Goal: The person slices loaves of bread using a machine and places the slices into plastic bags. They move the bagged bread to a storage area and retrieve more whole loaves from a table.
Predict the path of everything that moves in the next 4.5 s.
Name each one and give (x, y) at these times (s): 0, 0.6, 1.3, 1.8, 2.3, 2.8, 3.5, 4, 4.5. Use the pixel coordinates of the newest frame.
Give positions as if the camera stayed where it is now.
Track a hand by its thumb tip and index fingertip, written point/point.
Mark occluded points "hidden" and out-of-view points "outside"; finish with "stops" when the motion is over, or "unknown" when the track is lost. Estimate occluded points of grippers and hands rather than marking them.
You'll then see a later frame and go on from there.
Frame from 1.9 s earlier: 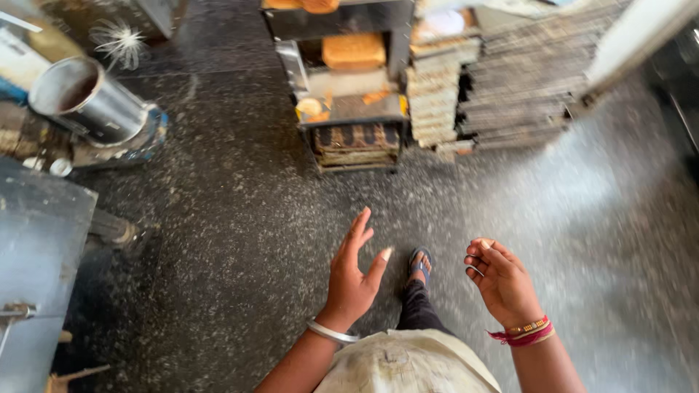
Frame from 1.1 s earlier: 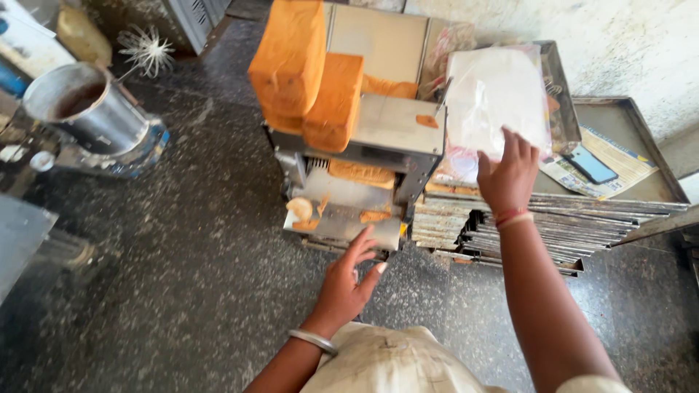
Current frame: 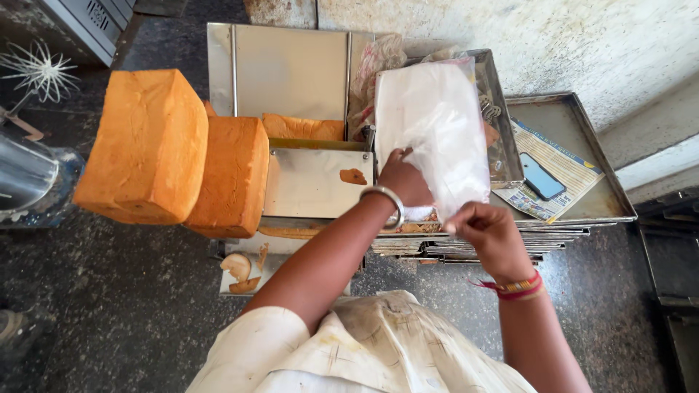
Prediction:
sliced bread loaf: (269, 241) (269, 241) (269, 241) (269, 241) (269, 241) (269, 241) (292, 239) (303, 238) (306, 240)
clear plastic bag: (446, 169) (402, 260) (212, 370) (181, 386) (204, 358) (228, 319) (284, 262) (288, 263) (290, 267)
left hand: (426, 201)/(410, 203) (345, 216)/(336, 218) outside outside (185, 362)/(177, 344) (202, 297)/(217, 275) (270, 231)/(272, 213) (272, 236)/(273, 220) (266, 242)/(266, 241)
right hand: (448, 226)/(448, 227) (465, 259)/(465, 250) (283, 336)/(294, 335) (235, 388)/(216, 365) (237, 357)/(226, 334) (278, 280)/(296, 249) (300, 237)/(312, 238) (298, 240)/(315, 234) (298, 247)/(322, 242)

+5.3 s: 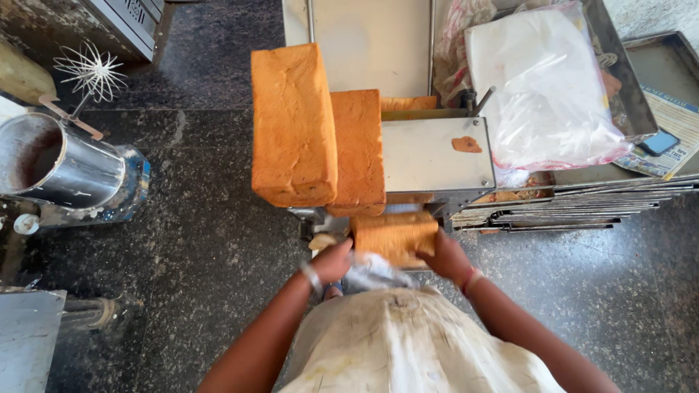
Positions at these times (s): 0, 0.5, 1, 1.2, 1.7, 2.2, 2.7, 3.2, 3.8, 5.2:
sliced bread loaf: (394, 238) (461, 227) (454, 114) (467, 112) (455, 121) (455, 121) (455, 121) (455, 121) (455, 121) (472, 114)
clear plastic bag: (377, 273) (456, 297) (458, 187) (451, 188) (487, 70) outside outside outside (480, 12) (485, 97)
left hand: (351, 258)/(350, 251) (436, 264)/(444, 233) (437, 134)/(484, 93) (444, 134)/(486, 89) (430, 78)/(439, 38) outside/(455, 3) outside outside (432, 74)/(430, 65) (513, 151)/(440, 83)
right hand: (415, 252)/(430, 231) (514, 232)/(496, 211) (498, 159)/(477, 157) (511, 158)/(494, 152) (534, 97)/(557, 102) outside outside outside (525, 73)/(536, 66) (552, 87)/(492, 73)

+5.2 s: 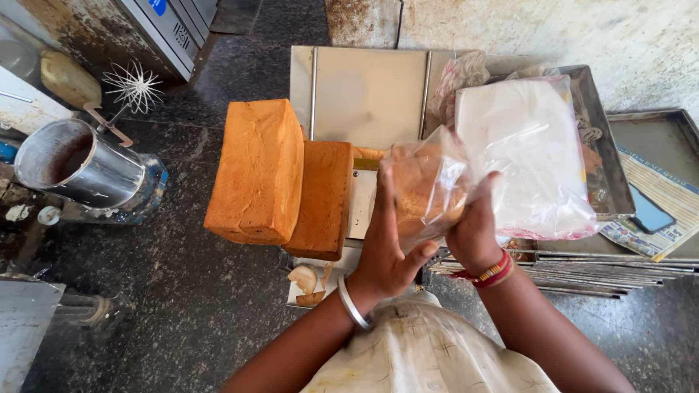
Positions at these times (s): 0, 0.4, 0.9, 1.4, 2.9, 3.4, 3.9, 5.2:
sliced bread loaf: (424, 194) (416, 197) (428, 207) (429, 262) outside hidden hidden hidden
clear plastic bag: (428, 186) (416, 193) (423, 206) (427, 265) hidden hidden hidden hidden
left hand: (429, 250)/(382, 169) (410, 267)/(355, 189) (417, 261)/(399, 213) (398, 300)/(396, 275) outside unknown
right hand: (495, 183)/(451, 156) (496, 223)/(484, 170) (410, 280)/(422, 220) (422, 290)/(419, 271) outside unknown

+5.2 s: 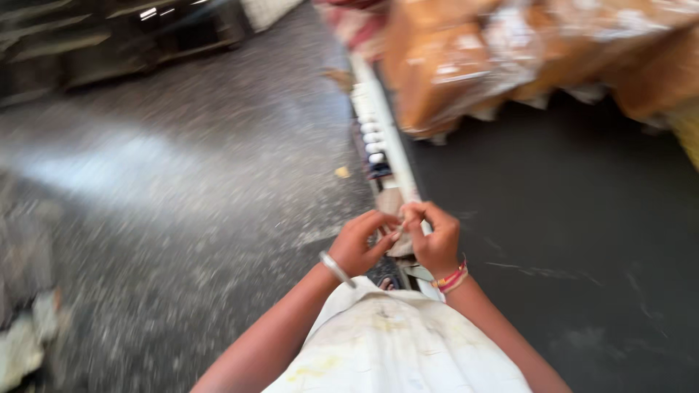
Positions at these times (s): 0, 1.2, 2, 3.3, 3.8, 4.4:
left hand: (393, 238)/(394, 225) outside outside unknown
right hand: (412, 213)/(407, 209) outside outside unknown

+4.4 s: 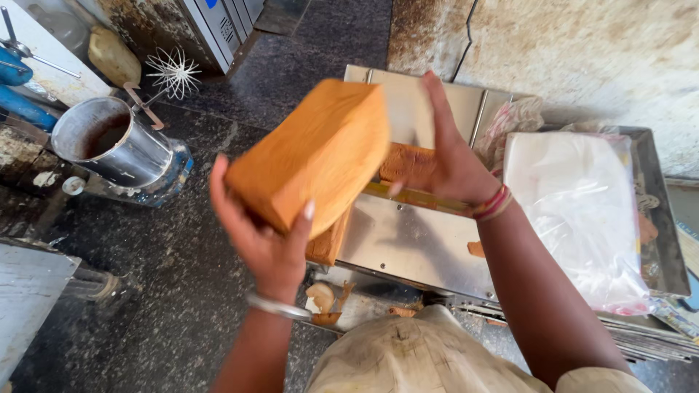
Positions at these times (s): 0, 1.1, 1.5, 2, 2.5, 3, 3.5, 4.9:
golden bread loaf: (311, 158) (441, 140) stops
clear plastic bag: hidden hidden hidden (664, 343) (530, 381) outside outside (383, 307)
left hand: (310, 207)/(223, 166) (448, 283)/(445, 252) (541, 345)/(539, 315) outside/(607, 363) outside outside outside (354, 290)/(363, 262)
right hand: (394, 184)/(422, 87) (538, 258)/(537, 249) (636, 293)/(648, 286) (628, 386)/(654, 392) outside outside outside (424, 283)/(436, 287)

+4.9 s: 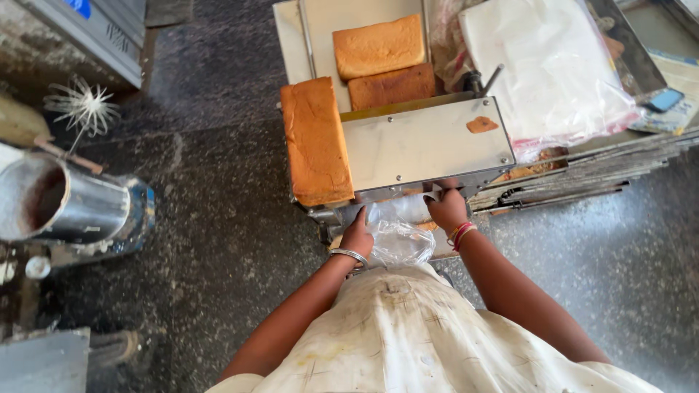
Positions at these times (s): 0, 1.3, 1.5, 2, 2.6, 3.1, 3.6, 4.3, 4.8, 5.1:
clear plastic bag: (399, 235) (415, 224) (415, 225) (414, 226) (407, 234) (408, 233) (409, 239) (409, 240) (407, 243) (406, 246)
left hand: (366, 233)/(362, 204) (387, 205)/(382, 204) (386, 204)/(380, 204) (388, 205)/(381, 209) (386, 209)/(378, 202) (394, 203)/(393, 203) (394, 210)/(387, 205) (394, 213)/(382, 200) (394, 217)/(376, 205) (395, 221)/(376, 209)

